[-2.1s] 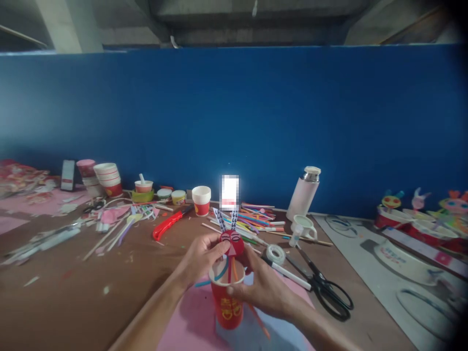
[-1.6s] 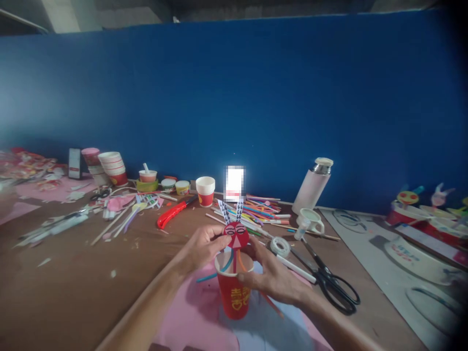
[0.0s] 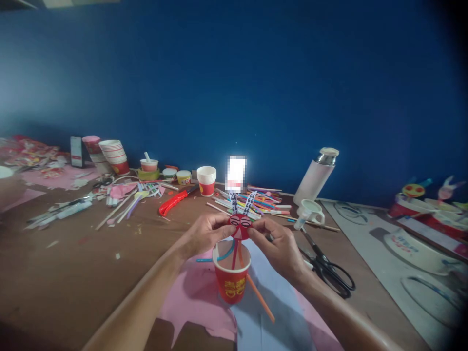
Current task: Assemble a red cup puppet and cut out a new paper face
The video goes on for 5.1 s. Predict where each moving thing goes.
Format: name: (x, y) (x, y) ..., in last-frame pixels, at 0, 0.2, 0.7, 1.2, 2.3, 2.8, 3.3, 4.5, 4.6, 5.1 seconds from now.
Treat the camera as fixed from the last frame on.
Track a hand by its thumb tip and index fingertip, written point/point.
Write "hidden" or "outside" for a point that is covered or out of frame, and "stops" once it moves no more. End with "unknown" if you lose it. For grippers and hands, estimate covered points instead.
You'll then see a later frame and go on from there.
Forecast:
red paper cup puppet with straws and bunny face: (232, 273) (233, 273) (237, 272) (238, 270) (237, 271) (239, 266) (236, 260) (261, 224) (262, 225) (254, 229)
left hand: (238, 228)/(245, 226) (241, 237)/(246, 228) (242, 234)/(249, 230) (239, 228)/(243, 234) (244, 235)/(249, 228) (237, 220)/(240, 232) (233, 216)/(234, 228) (230, 217)/(244, 214) (248, 230)/(251, 217) (267, 248)/(265, 233)
right hand: (251, 229)/(249, 234) (252, 229)/(250, 234) (246, 233)/(241, 232) (247, 230)/(242, 229) (245, 232)/(240, 229) (259, 227)/(246, 230) (240, 260)/(236, 222) (271, 222)/(266, 201) (270, 224)/(265, 200) (258, 235)/(258, 212)

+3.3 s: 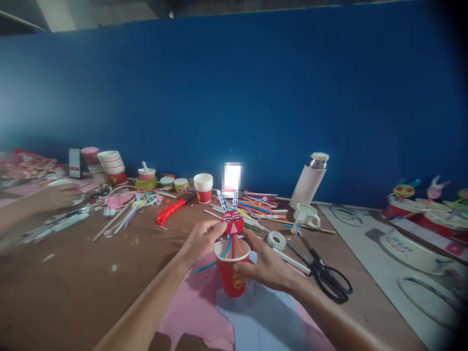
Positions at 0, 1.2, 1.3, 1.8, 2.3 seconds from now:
red paper cup puppet with straws and bunny face: (233, 267) (255, 229) (256, 231) (249, 235) (248, 239)
left hand: (229, 223)/(230, 235) (225, 224)/(240, 220) (242, 236)/(246, 223) (261, 253)/(260, 238) (260, 253)/(257, 241)
right hand: (236, 266)/(232, 229) (264, 227)/(260, 207) (263, 229)/(259, 206) (253, 241)/(252, 218) (254, 244)/(252, 222)

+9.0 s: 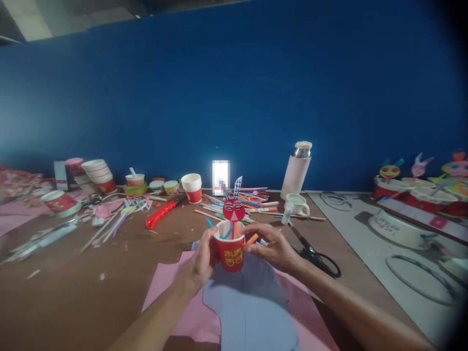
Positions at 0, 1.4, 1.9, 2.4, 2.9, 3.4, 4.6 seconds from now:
red paper cup puppet with straws and bunny face: (231, 247) (235, 249) (234, 247) (239, 243) (242, 240) (246, 241) (244, 244)
right hand: (245, 250)/(239, 235) (251, 240)/(249, 244) (248, 240)/(245, 232) (239, 247)/(248, 219) (241, 247)/(243, 222) (244, 247)/(249, 221) (243, 250)/(245, 226)

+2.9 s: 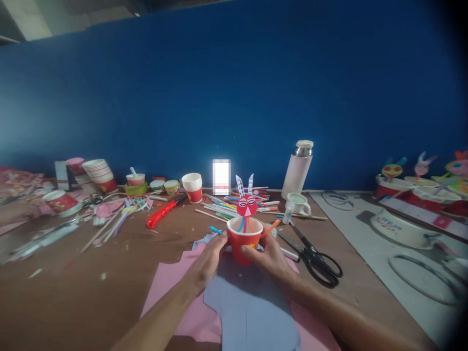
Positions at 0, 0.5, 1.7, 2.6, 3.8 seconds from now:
left hand: (227, 233)/(236, 226) (233, 241)/(236, 233) (229, 242)/(231, 244) (224, 245)/(227, 227) (224, 233)/(230, 227)
right hand: (242, 246)/(245, 221) (245, 247)/(250, 220) (244, 249)/(246, 225) (241, 253)/(242, 228) (239, 257)/(234, 239)

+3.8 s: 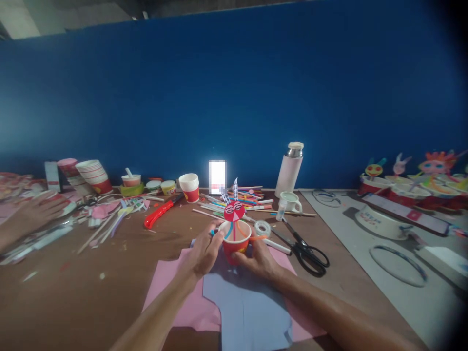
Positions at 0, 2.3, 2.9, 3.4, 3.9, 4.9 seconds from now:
red paper cup puppet with straws and bunny face: (235, 242) (213, 216) (208, 214) (203, 214) (200, 204) (200, 204)
left hand: (222, 230)/(227, 224) (218, 222)/(216, 219) (204, 223)/(202, 216) (200, 226)/(200, 219) (190, 227)/(195, 218) (191, 217)/(187, 229)
right hand: (236, 253)/(231, 236) (238, 243)/(242, 214) (251, 256)/(245, 237) (249, 257)/(242, 242) (249, 255)/(244, 244) (247, 260)/(250, 271)

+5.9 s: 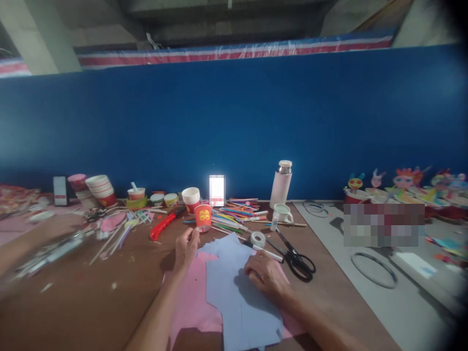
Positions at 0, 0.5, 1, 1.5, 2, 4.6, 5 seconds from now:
light blue paper sheet: (236, 287) (236, 287) (238, 286) (240, 289) (240, 290) (249, 271) (248, 270)
left hand: (198, 229)/(198, 243) (205, 230)/(206, 243) (227, 264)/(227, 259) (226, 265)/(224, 268) (226, 261)/(225, 264) (220, 255)/(225, 256) (220, 245)/(223, 241)
right hand: (254, 271)/(246, 276) (251, 260)/(246, 262) (259, 251)/(259, 257) (247, 273)/(244, 264) (245, 274)/(241, 256) (262, 244)/(266, 252) (263, 244)/(264, 247)

